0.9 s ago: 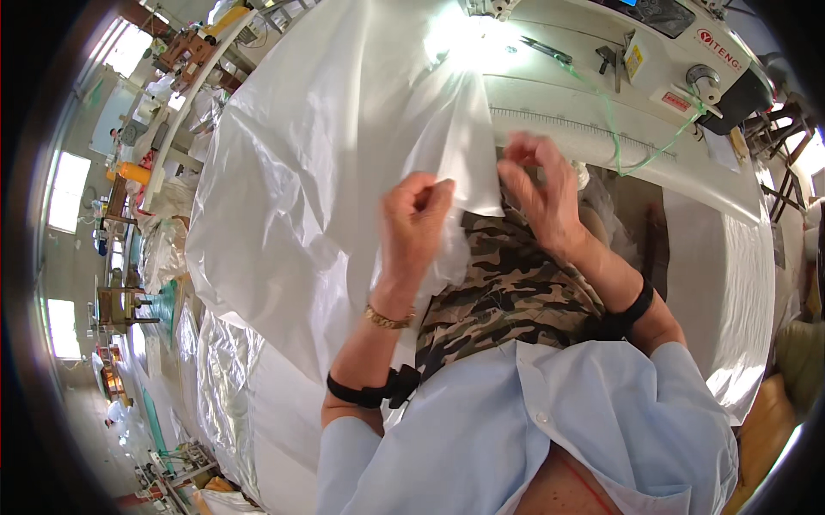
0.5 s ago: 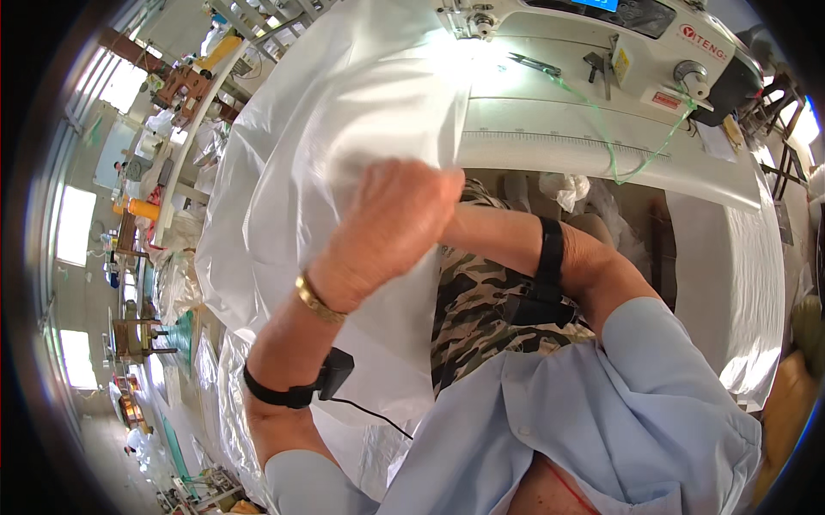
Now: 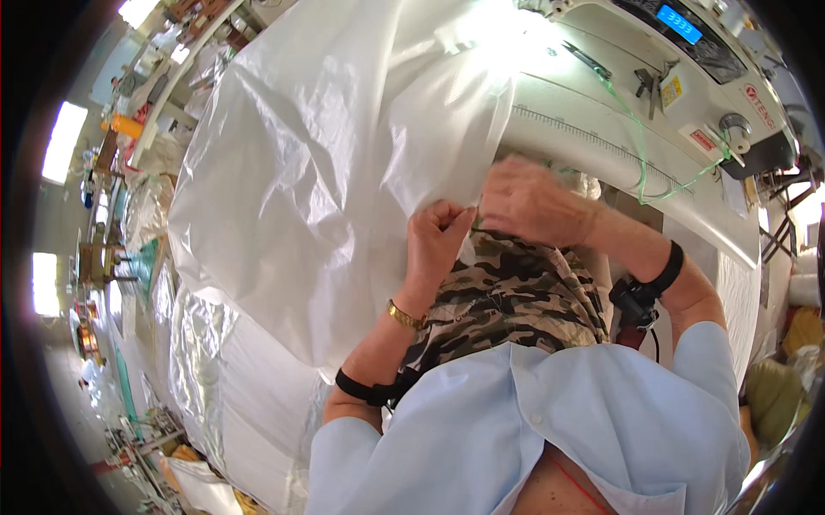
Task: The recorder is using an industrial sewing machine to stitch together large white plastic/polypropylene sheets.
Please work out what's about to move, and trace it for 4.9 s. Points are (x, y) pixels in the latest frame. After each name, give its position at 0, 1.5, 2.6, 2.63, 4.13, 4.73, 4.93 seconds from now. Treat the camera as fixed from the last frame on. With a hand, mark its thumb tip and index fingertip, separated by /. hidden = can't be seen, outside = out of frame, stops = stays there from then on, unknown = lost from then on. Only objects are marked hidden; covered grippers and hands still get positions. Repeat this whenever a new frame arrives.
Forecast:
large white plastic sheet: (329, 174) (321, 202) (357, 110) (358, 108) (374, 86) (366, 92) (360, 94)
left hand: (474, 212)/(468, 222) (474, 202)/(478, 178) (484, 194)/(477, 199) (484, 192)/(477, 197) (497, 93)/(492, 99) (492, 72)/(488, 75) (496, 73)/(491, 76)
right hand: (499, 226)/(496, 215) (486, 169)/(495, 151) (502, 92)/(523, 71) (503, 92)/(523, 69) (526, 70)/(520, 64) (518, 74)/(511, 61) (520, 75)/(515, 61)

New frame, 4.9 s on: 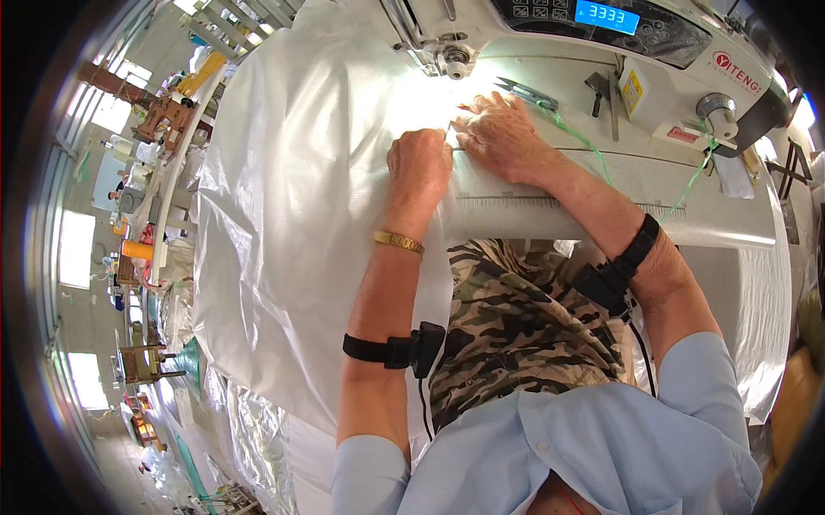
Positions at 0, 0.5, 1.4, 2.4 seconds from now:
large white plastic sheet: (316, 225) (325, 249) (286, 273) (286, 352)
left hand: (441, 144)/(439, 148) (354, 126)/(368, 110) (293, 170)/(292, 161) (285, 372)/(257, 362)
right hand: (466, 138)/(458, 120) (492, 141)/(485, 119) (479, 138)/(468, 131) (516, 271)/(516, 260)

